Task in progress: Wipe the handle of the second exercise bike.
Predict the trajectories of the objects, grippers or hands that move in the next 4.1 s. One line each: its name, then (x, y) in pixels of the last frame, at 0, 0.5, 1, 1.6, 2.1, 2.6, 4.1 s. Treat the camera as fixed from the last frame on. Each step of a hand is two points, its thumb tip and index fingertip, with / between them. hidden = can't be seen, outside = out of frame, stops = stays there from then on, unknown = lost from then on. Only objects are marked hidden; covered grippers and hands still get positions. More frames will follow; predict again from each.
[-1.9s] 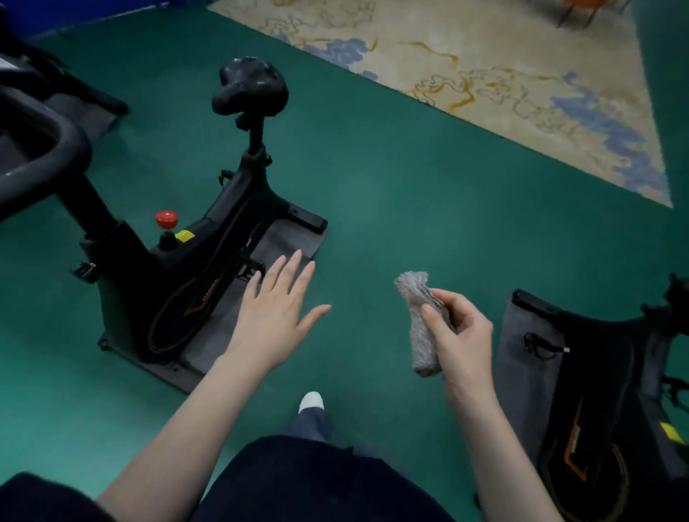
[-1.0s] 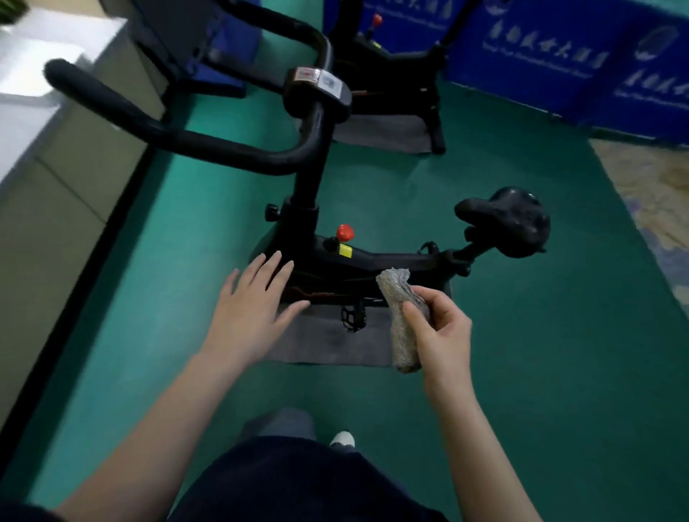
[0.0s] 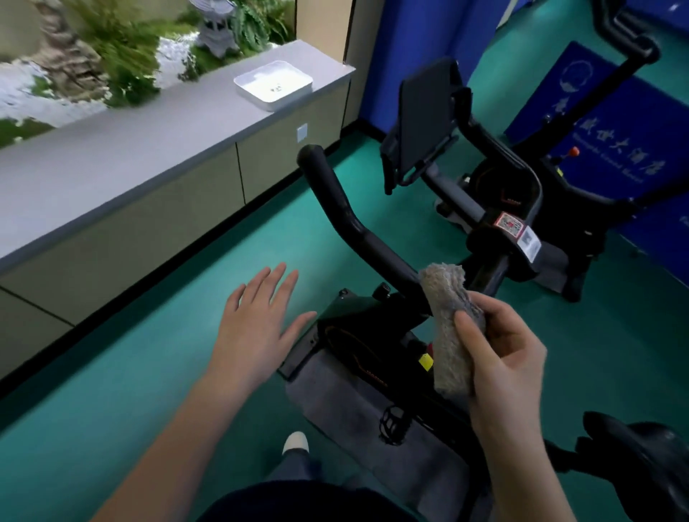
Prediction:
grey cleaning cloth: (452, 326) (411, 261) (436, 222) (323, 116) (316, 143) (309, 148) (347, 183)
left hand: (313, 311)/(291, 274) (277, 306)/(249, 270) (338, 267)/(290, 239) (329, 178)/(298, 174) (329, 190)/(306, 173) (348, 224)/(319, 198) (355, 251)/(327, 215)
right hand: (455, 314)/(457, 299) (412, 245)/(411, 231) (434, 210)/(430, 198) (324, 112)/(302, 103) (310, 125)/(293, 124) (334, 159)/(316, 158) (346, 197)/(341, 165)

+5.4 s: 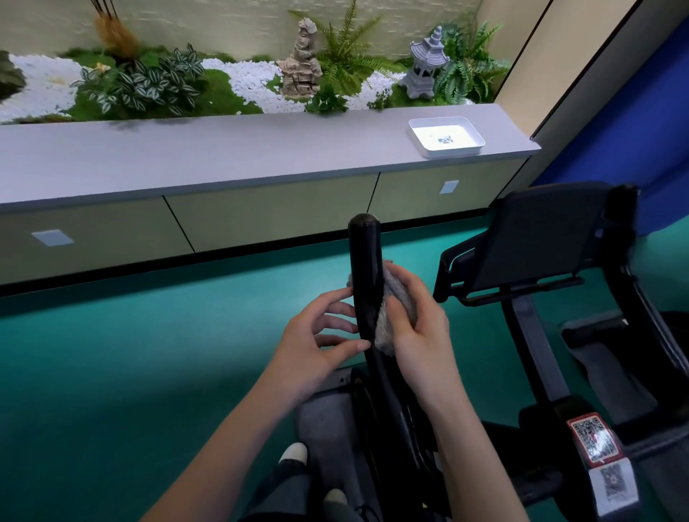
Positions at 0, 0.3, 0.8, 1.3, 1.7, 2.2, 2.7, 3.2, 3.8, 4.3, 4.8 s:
grey cleaning cloth: (392, 303) (402, 298) (334, 234) (333, 313) (375, 303) (402, 370) (408, 345) (397, 334) (429, 365) (360, 327) (404, 381)
left hand: (366, 345)/(359, 292) (369, 334)/(360, 292) (371, 334)/(356, 299) (362, 368)/(349, 335) (377, 374)/(358, 328) (386, 384)/(363, 327) (386, 378)/(361, 320) (386, 377)/(361, 316) (388, 382)/(362, 324) (400, 407)/(378, 374) (409, 447)/(380, 393)
right hand: (389, 300)/(378, 264) (396, 301)/(406, 274) (321, 246)/(318, 232) (325, 313)/(319, 311) (388, 315)/(374, 295) (411, 369)/(393, 356) (407, 338)/(396, 319) (391, 321)/(375, 307) (428, 358)/(417, 340) (361, 326)/(343, 322) (413, 373)/(382, 371)

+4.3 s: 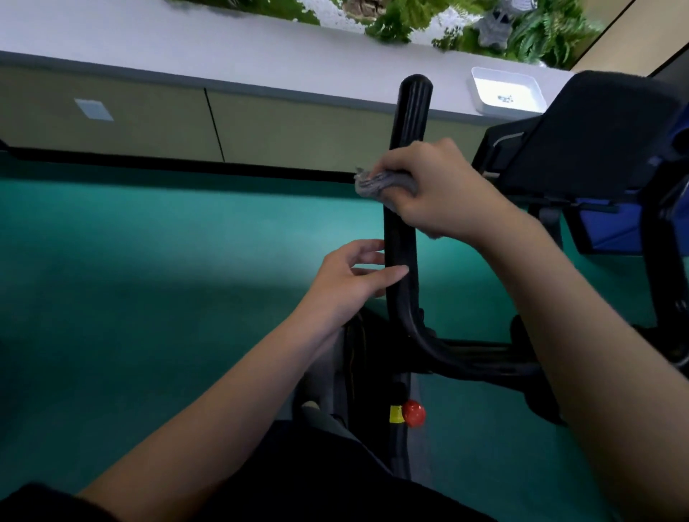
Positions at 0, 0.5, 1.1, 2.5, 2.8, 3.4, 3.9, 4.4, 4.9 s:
grey cleaning cloth: (388, 184) (420, 232) (418, 289) (418, 302) (451, 314) (390, 266) (366, 291) (438, 297) (436, 334)
left hand: (405, 270)/(390, 248) (405, 303)/(389, 260) (398, 309)/(389, 258) (393, 306)/(374, 257) (395, 306)/(374, 264) (405, 322)/(393, 303) (417, 357)/(395, 319) (406, 357)/(384, 303) (393, 342)/(392, 278)
right hand: (390, 180)/(372, 178) (430, 226)/(401, 217) (425, 292)/(410, 268) (412, 304)/(383, 290) (437, 311)/(416, 300) (405, 266)/(376, 264) (383, 275)/(352, 283) (442, 301)/(420, 276) (450, 358)/(432, 325)

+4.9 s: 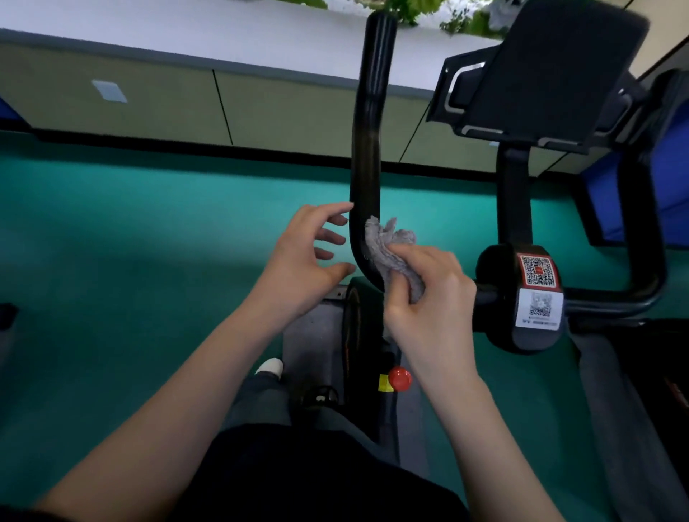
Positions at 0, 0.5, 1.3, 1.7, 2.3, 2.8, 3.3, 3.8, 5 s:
grey cleaning cloth: (390, 253) (393, 240) (445, 281) (365, 252) (400, 297) (329, 281) (374, 316) (411, 289) (415, 263)
left hand: (353, 266)/(353, 204) (348, 261)/(365, 201) (351, 247)/(381, 206) (351, 233)/(379, 208) (356, 223)/(381, 206) (353, 224)/(379, 206) (353, 227)/(379, 207) (376, 281)/(389, 258) (374, 280)/(377, 239)
right hand: (402, 276)/(387, 245) (403, 223)/(389, 228) (452, 287)/(457, 267) (360, 265)/(374, 256) (386, 304)/(399, 305) (333, 274)/(348, 269) (384, 304)/(399, 299) (402, 293)/(418, 282) (399, 252)/(389, 244)

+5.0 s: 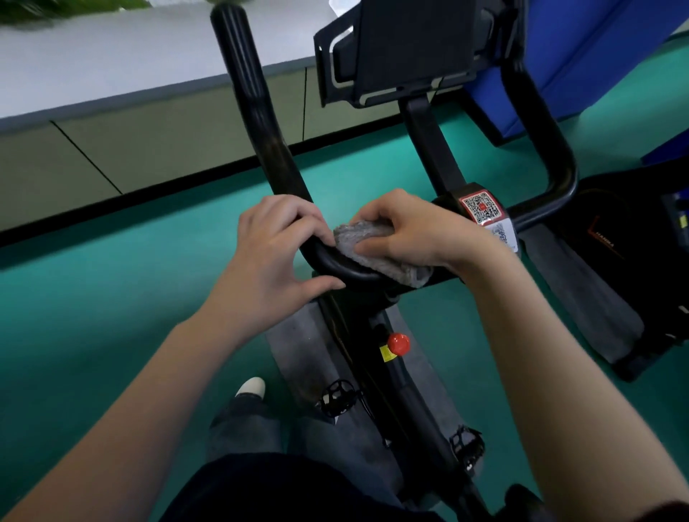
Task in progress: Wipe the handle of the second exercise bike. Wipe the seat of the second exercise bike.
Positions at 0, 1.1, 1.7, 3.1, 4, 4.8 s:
grey cleaning cloth: (377, 251) (390, 330) (421, 295) (449, 389) outside outside
left hand: (348, 286)/(332, 246) (347, 285)/(331, 245) (350, 280)/(331, 245) (388, 340)/(396, 290) outside outside
right hand: (357, 247)/(345, 243) (396, 322)/(402, 313) (435, 279)/(441, 272) (453, 372)/(469, 368) outside outside

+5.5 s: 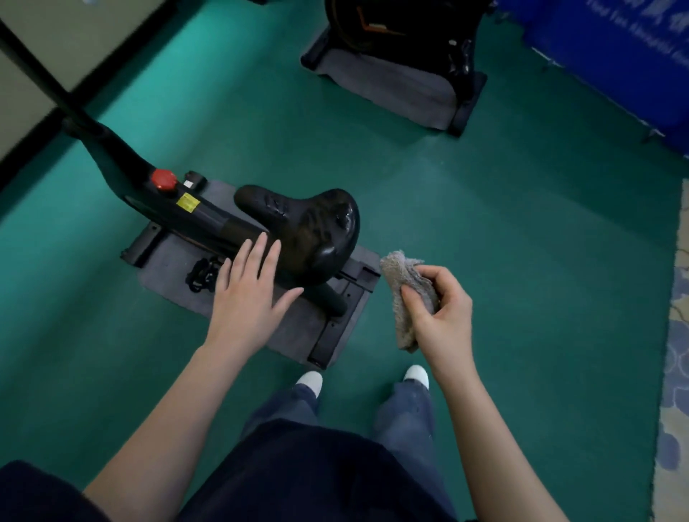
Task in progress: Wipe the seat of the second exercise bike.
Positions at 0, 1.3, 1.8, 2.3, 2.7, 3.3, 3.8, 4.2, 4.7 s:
grey cleaning cloth: (408, 296) (383, 191) (262, 161) (288, 189) (250, 176) (256, 201) (269, 244) (270, 242) (280, 253)
left hand: (299, 287)/(271, 241) (337, 243)/(275, 248) (346, 253)/(274, 257) (346, 258)/(285, 258) (345, 258)/(286, 259) (345, 255)/(285, 258) (344, 254)/(289, 268) stops
right hand: (405, 287)/(408, 275) (377, 193)/(371, 180) (268, 167)/(256, 163) (286, 190)/(275, 185) (255, 180)/(242, 178) (264, 198)/(252, 204) (270, 233)/(263, 243) (274, 237)/(263, 246) (285, 261)/(279, 259)

